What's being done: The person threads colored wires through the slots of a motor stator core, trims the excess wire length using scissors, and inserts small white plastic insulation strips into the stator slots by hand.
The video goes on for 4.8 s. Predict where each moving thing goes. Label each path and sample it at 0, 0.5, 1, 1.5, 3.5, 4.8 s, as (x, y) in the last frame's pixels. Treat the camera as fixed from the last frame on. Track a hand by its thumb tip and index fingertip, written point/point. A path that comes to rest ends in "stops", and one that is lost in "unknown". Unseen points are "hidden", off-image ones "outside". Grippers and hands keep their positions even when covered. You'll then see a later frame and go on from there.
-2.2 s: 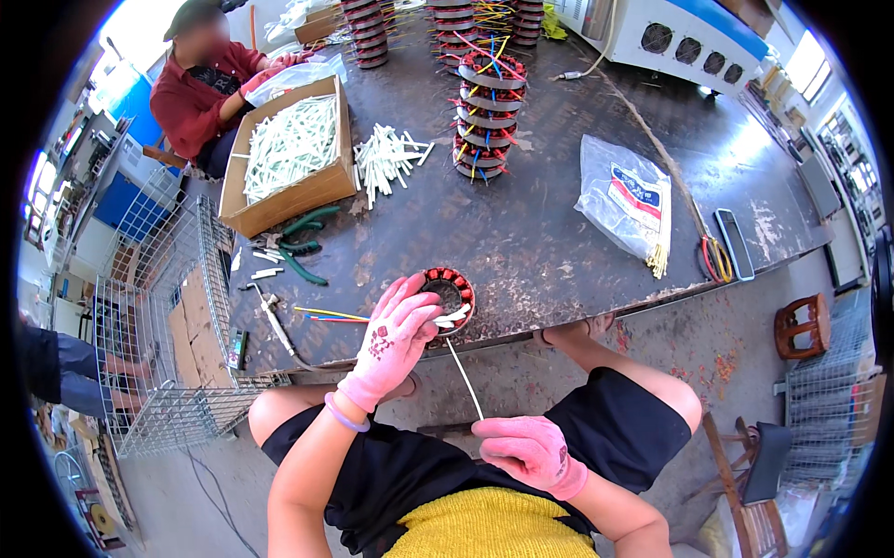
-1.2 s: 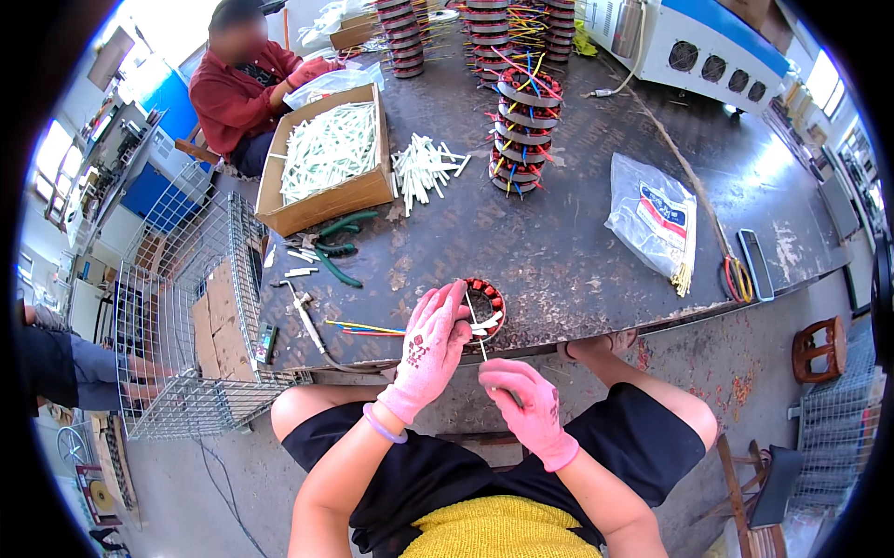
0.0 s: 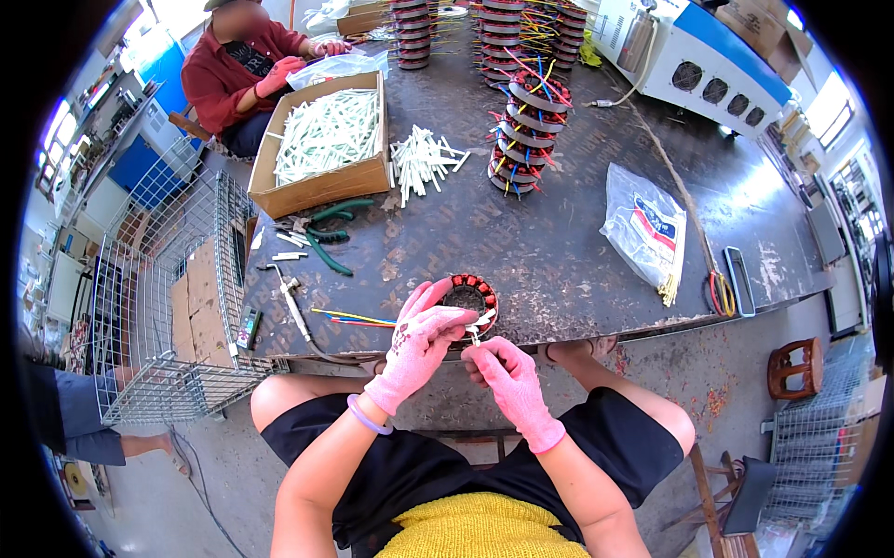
white plastic cable tie: (475, 335) (476, 335) (476, 332) (476, 333) (482, 344) (439, 304)
left hand: (458, 330)/(471, 314) (457, 330)/(470, 315) (453, 332)/(471, 315) (457, 329)/(471, 314) (462, 324)/(471, 308) (450, 325)/(453, 317)
right hand: (478, 351)/(466, 355) (476, 349)/(465, 353) (475, 344)/(465, 348) (476, 350)/(465, 352) (501, 329)/(496, 304) (663, 307)/(665, 307)

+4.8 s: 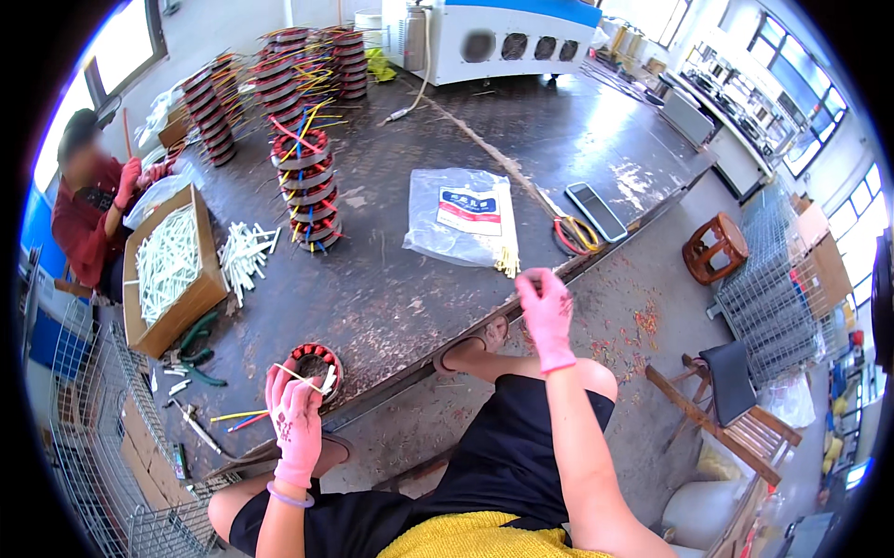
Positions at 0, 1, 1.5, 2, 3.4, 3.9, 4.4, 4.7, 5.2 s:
red-wound stator with colored leads: (313, 374) (313, 373) (328, 367) stops
white plastic cable tie: (299, 378) (298, 378) (337, 357) (340, 356) hidden hidden hidden hidden hidden
white plastic cable tie: hidden (517, 270) (388, 415) (379, 428) (340, 387) (354, 390) (349, 391) stops
left hand: (316, 392)/(315, 384) (318, 393)/(315, 381) (339, 392)/(333, 376) (334, 390)/(332, 377) (330, 389)/(333, 371) (334, 390)/(339, 366) stops
right hand: (512, 281)/(516, 279) (528, 291)/(522, 303) (425, 460)/(424, 465) (413, 470)/(412, 475) (358, 411)/(337, 395) (356, 400)/(349, 401) (349, 403)/(352, 414) (348, 402)/(352, 413) (343, 394)/(347, 412)

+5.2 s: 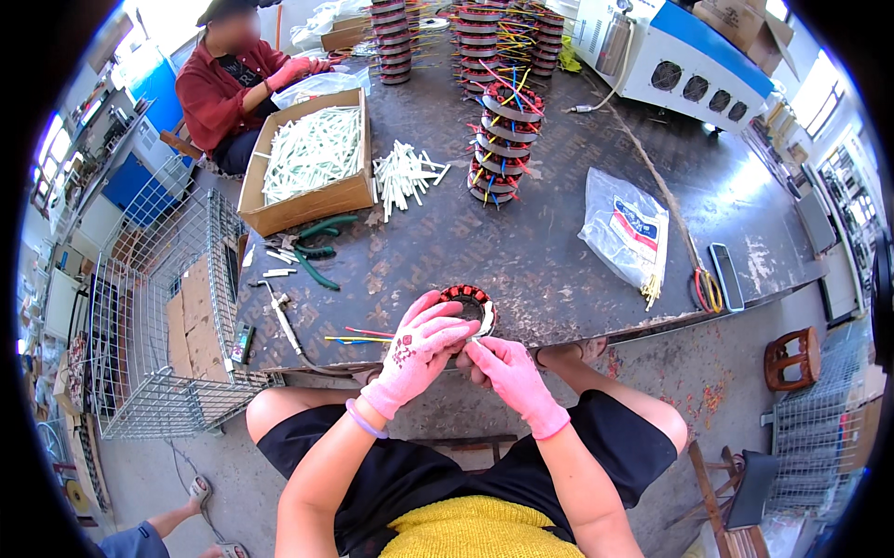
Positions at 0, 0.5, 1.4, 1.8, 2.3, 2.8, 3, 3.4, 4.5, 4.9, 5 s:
white plastic cable tie: (474, 339) (469, 300) (467, 296) (476, 344) (466, 307) (446, 307) (449, 307) (461, 305) (458, 316) stops
white plastic cable tie: hidden hidden hidden hidden hidden hidden (644, 297) (641, 296) (511, 392) (495, 376) (496, 375)
left hand: (457, 344)/(479, 325) (464, 339)/(473, 324) (462, 344)/(470, 317) (466, 352)/(473, 328) (462, 356)/(471, 329) (451, 348)/(461, 327) stops
right hand: (469, 347)/(460, 365) (480, 341)/(483, 323) (480, 341)/(474, 321) (484, 348)/(480, 343) (501, 291)/(500, 283) (639, 319)/(641, 311) (636, 328)/(637, 315) (624, 343)/(625, 335) (529, 419)/(521, 408) (515, 435)/(506, 423) (514, 435)/(505, 419)

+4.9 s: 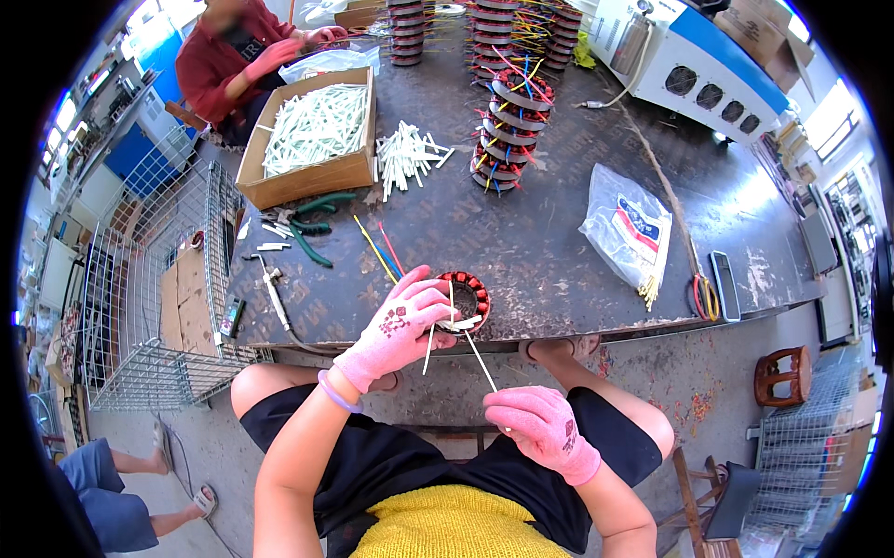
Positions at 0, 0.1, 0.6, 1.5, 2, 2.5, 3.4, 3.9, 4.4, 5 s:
white plastic cable tie: (427, 350) (428, 350) (426, 349) (436, 333) (440, 337) (438, 361) (425, 349) (438, 340) (444, 336) hidden
white plastic cable tie: (483, 365) (484, 365) (484, 364) (465, 324) (481, 328) (472, 327) (477, 331) (472, 337) (490, 350) (449, 366)
left hand: (451, 346)/(453, 318) (452, 344)/(453, 318) (451, 345)/(455, 318) (453, 345)/(450, 317) (457, 342)/(466, 309) (455, 343)/(472, 315) (458, 336)/(472, 317) (467, 330)/(466, 314) (466, 346)/(474, 309) (463, 344)/(462, 321)
right hand: (499, 427)/(491, 414) (499, 427)/(490, 410) (501, 429)/(491, 407) (483, 383)/(474, 366) (481, 339)/(467, 337) (480, 339)/(467, 344) (473, 326)/(465, 341) (480, 322)/(477, 308) (493, 327)/(492, 300) (467, 303)/(462, 302)

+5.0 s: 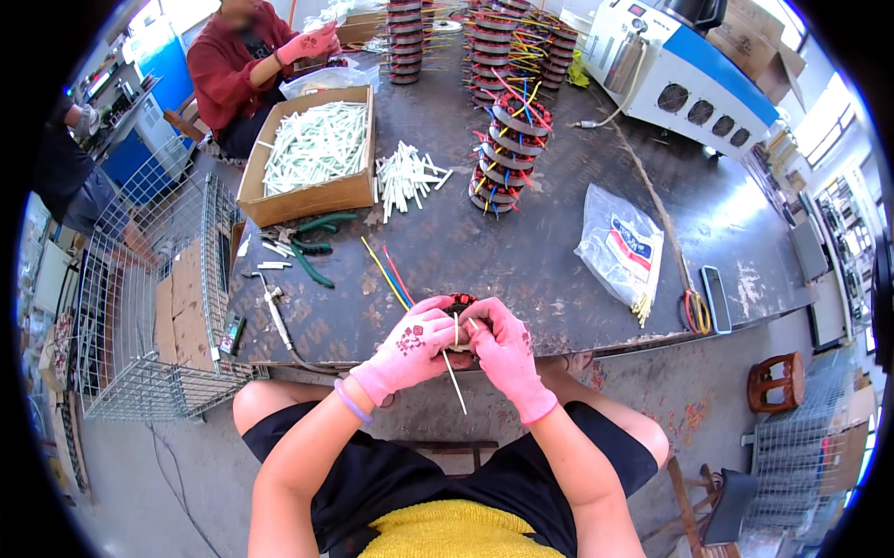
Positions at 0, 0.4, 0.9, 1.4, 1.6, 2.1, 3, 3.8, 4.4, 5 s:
white plastic cable tie: (457, 329) (444, 323) (427, 315) (410, 307) stops
white plastic cable tie: (455, 384) (431, 373) (444, 351) (424, 357) (424, 357) (404, 365) (408, 354) (402, 353) (394, 346) (390, 345)
scissors with red and yellow handles: (693, 303) (693, 303) (690, 295) (603, 367) (535, 384) (478, 411) (476, 393) (462, 392) (461, 392) (459, 400)
left hand: (467, 362)/(466, 339) (450, 359)/(454, 337) (450, 351)/(455, 332) (399, 362)/(375, 325) (432, 371)/(412, 341) (410, 365)/(420, 364) (404, 358)/(415, 362) (404, 356)/(415, 360) (388, 340)/(402, 358) (395, 347)/(407, 359)
right hand: (471, 322)/(466, 321) (619, 275)/(623, 261) (683, 300)/(688, 305) (588, 393)/(571, 382) (539, 413)/(517, 423) (482, 435)/(476, 443) (485, 403)/(484, 433) (471, 398)/(470, 430) (466, 406)/(469, 429) (460, 413)/(464, 439)

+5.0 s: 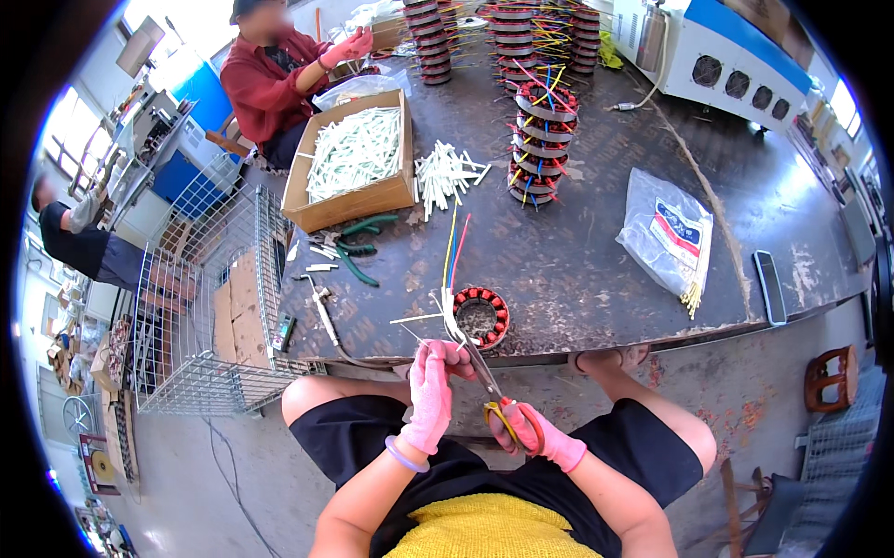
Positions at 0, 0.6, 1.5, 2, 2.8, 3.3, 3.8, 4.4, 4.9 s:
white plastic cable tie: (426, 342) (428, 335) (455, 349) (439, 367) (439, 367) (437, 358) (430, 362) (430, 357) (428, 352)
scissors with red and yellow handles: (496, 396) (502, 394) (540, 403) (522, 390) (556, 385) (553, 399) (504, 403) (499, 394) (506, 390)
left hand: (435, 344)/(447, 355) (433, 331)/(444, 350) (446, 360)/(448, 344) (537, 391)/(548, 389) (477, 395)/(477, 380) (463, 348)/(469, 339) (439, 348)/(455, 354) (440, 348)/(454, 360) (441, 345)/(455, 364)
right hand: (499, 409)/(503, 435) (501, 413)/(510, 432) (534, 439)/(536, 450) (598, 416)/(599, 401) (579, 400)/(523, 407) (528, 423)/(520, 432) (501, 415)/(504, 439) (492, 409)/(506, 432) (498, 404)/(519, 423)

